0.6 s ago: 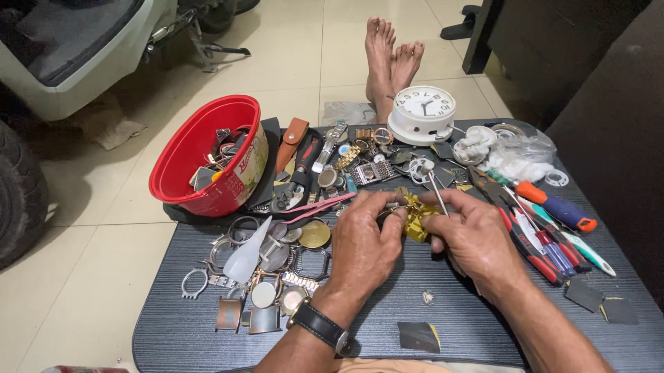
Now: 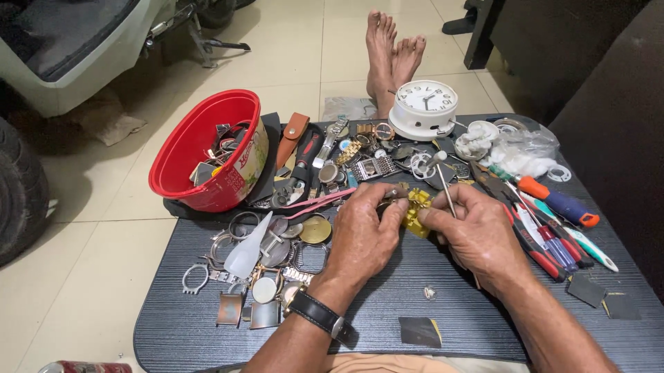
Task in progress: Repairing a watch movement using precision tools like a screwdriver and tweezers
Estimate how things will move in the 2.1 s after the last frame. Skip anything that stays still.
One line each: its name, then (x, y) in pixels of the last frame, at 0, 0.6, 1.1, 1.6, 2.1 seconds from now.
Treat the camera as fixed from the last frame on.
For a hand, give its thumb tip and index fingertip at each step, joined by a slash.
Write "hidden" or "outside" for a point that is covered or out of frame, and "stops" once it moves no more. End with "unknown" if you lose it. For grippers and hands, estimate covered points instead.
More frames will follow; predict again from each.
left hand: (400, 205)/(405, 194) (399, 193)/(404, 180) (400, 198)/(404, 186) stops
right hand: (425, 216)/(433, 207) (441, 200)/(443, 195) stops

